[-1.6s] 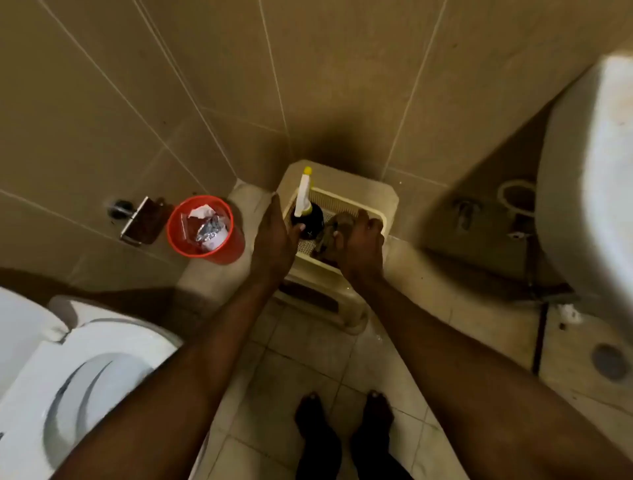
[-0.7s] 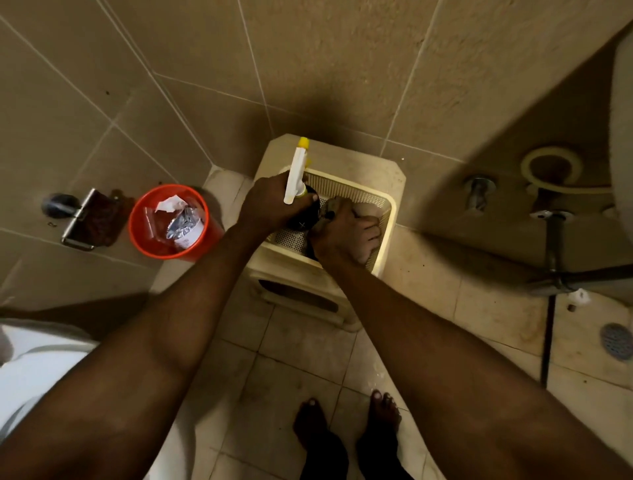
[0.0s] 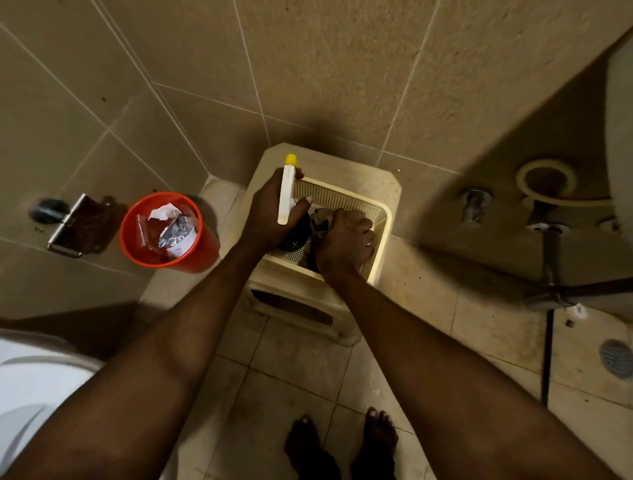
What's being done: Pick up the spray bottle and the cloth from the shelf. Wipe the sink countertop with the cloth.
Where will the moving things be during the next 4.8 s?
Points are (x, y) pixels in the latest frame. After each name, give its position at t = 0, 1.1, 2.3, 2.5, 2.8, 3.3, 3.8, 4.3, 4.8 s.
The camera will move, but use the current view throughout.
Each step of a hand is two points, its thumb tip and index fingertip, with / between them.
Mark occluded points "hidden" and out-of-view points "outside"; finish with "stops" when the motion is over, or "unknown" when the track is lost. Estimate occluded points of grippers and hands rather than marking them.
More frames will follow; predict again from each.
black spray bottle with white and yellow nozzle: (294, 223) (563, 50) outside outside outside outside outside outside outside
crumpled brown cloth: (328, 230) hidden hidden hidden outside outside outside outside outside
left hand: (310, 198)/(298, 178) outside unknown

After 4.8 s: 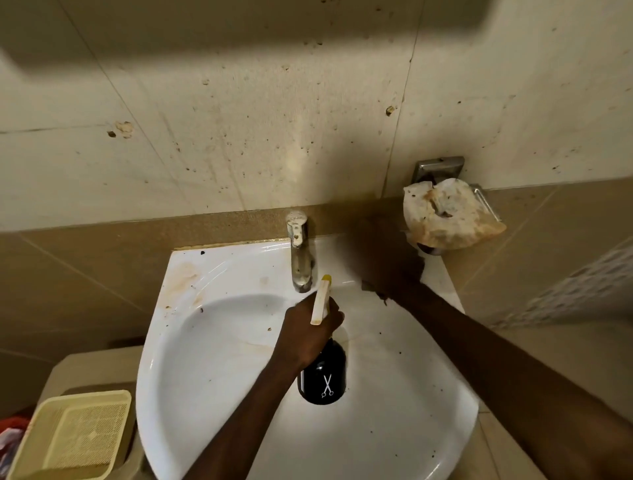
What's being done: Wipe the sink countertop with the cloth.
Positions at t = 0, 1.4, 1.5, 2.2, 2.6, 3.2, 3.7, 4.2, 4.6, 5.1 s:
black spray bottle with white and yellow nozzle: (322, 362) (332, 347) (336, 350) (346, 332) (348, 329) (350, 340) (351, 357) (359, 346) (364, 391) (366, 403)
crumpled brown cloth: (371, 255) (386, 273) (387, 268) (395, 270) (400, 258) (398, 255) (380, 254) (402, 266) (402, 256) (416, 277)
left hand: (337, 312)/(331, 318) (347, 300)/(346, 307) (359, 302)/(354, 304) (374, 286)/(367, 291) (377, 285)/(375, 289) (380, 297)/(380, 301) (380, 314)/(383, 318) (388, 298)/(384, 303) (413, 360)/(410, 364) (420, 374)/(417, 376)
right hand: (348, 264)/(352, 242) (379, 287)/(378, 264) (378, 278)/(379, 254) (385, 277)/(383, 260) (385, 248)/(410, 228) (381, 248)/(406, 225) (366, 258)/(377, 243) (391, 267)/(402, 254) (389, 257)/(413, 222) (406, 286)/(405, 266)

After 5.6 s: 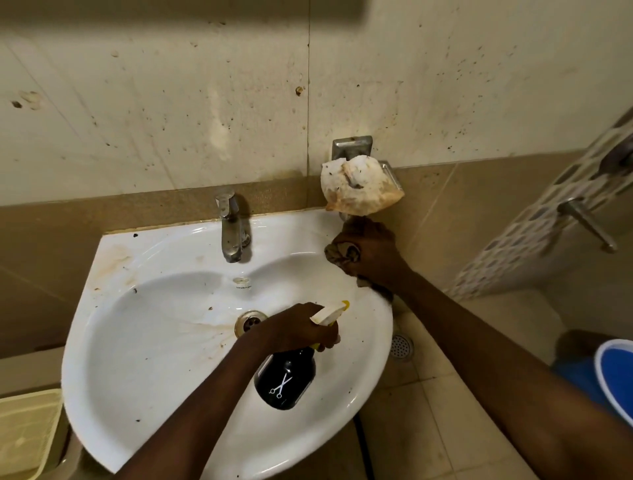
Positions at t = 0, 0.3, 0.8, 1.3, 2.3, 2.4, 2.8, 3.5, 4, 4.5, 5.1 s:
black spray bottle with white and yellow nozzle: (290, 366) (282, 359) (284, 367) (288, 375) (286, 385) (281, 382) (263, 399) (257, 383) (261, 429) (243, 460) outside
crumpled brown cloth: (348, 255) (360, 286) (351, 277) (354, 270) (342, 263) (349, 279) (341, 269) (334, 272) (354, 320) (350, 339) (360, 315)
left hand: (338, 336)/(336, 340) (328, 326)/(328, 335) (336, 333)/(327, 339) (340, 346)/(332, 351) (339, 357)/(328, 363) (338, 362)/(327, 366) (325, 380)/(313, 386) (317, 359)/(309, 364) (335, 403)/(320, 402) (314, 421)/(299, 424) (312, 441)/(296, 452)
right hand: (335, 263)/(341, 248) (347, 292)/(352, 278) (346, 289)/(351, 270) (346, 285)/(349, 265) (335, 270)/(343, 252) (345, 294)/(348, 271) (344, 278)/(347, 263) (334, 276)/(338, 261) (350, 335)/(359, 314) (337, 338)/(354, 316) (343, 316)/(363, 293)

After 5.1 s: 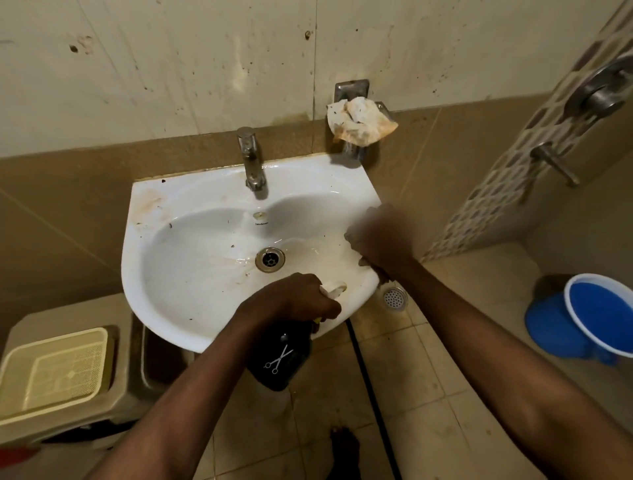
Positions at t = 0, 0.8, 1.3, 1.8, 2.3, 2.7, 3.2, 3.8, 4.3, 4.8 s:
black spray bottle with white and yellow nozzle: (283, 343) (259, 378) (259, 380) (213, 409) (171, 437) (138, 454) (127, 440) (128, 423) (76, 425) (38, 409)
crumpled brown cloth: (367, 240) (366, 260) (366, 265) (353, 286) (290, 331) (252, 329) (270, 350) (274, 352) (248, 365) (174, 358)
left hand: (338, 311)/(326, 319) (323, 346)/(312, 349) (316, 342)/(306, 350) (279, 373)/(268, 382) (234, 383)/(226, 396) (203, 394)/(186, 415) (195, 382)/(180, 405) (194, 371)/(182, 384) (147, 368)/(129, 391) (116, 358)/(96, 375)
right hand: (353, 241)/(369, 223) (350, 251)/(369, 253) (349, 254)/(368, 254) (335, 278)/(352, 281) (272, 331)/(297, 321) (234, 350)/(261, 326) (264, 367)/(268, 339) (286, 374)/(254, 350) (237, 381)/(224, 367) (163, 369)/(163, 340)

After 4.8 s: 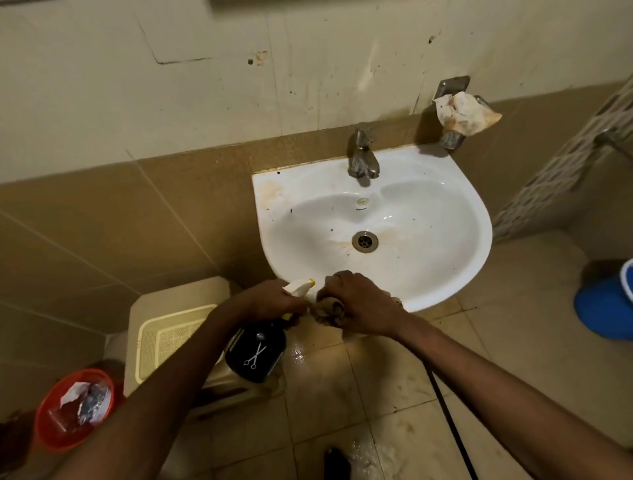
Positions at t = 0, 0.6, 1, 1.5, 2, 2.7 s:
black spray bottle with white and yellow nozzle: (260, 340) (247, 327) (229, 298) (215, 269) (199, 263) (206, 232)
crumpled brown cloth: (333, 310) (333, 305) (308, 291) (287, 258) (266, 242) (259, 243)
left hand: (303, 305)/(299, 315) (293, 299)/(289, 307) (276, 279)/(270, 284) (260, 252)/(252, 262) (243, 242)/(230, 250) (249, 216)/(252, 212)
right hand: (327, 318)/(321, 296) (326, 315)/(321, 291) (289, 279)/(292, 253) (270, 261)/(284, 240) (258, 240)/(274, 224) (256, 237)/(268, 226)

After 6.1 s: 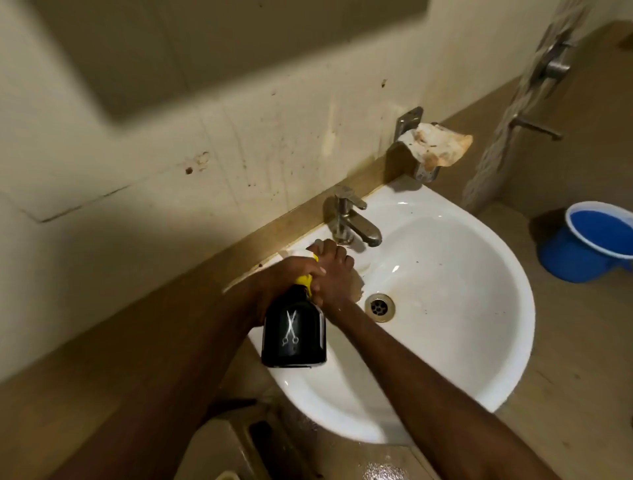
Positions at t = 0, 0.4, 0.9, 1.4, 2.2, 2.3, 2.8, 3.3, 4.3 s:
black spray bottle with white and yellow nozzle: (296, 319) (324, 391) (317, 446) outside (482, 476) (491, 450) (476, 424) (439, 352) (383, 346)
crumpled brown cloth: (346, 277) (300, 286) (281, 339) (312, 339) (401, 361) (370, 373) (463, 299) (441, 235) (412, 244)
left hand: (326, 273)/(322, 285) (330, 338)/(328, 346) (320, 379)/(327, 396) (389, 412)/(390, 429) (472, 390)/(491, 420) (479, 377)/(490, 401) (481, 355)/(483, 372) (451, 300)/(429, 302) (415, 304)/(399, 313)
right hand: (311, 278)/(313, 254) (300, 298)/(286, 276) (287, 353)/(275, 333) (315, 339)/(303, 328) (376, 378)/(370, 380) (366, 386)/(372, 377) (466, 305)/(443, 307) (443, 259)/(430, 247) (432, 272)/(395, 260)

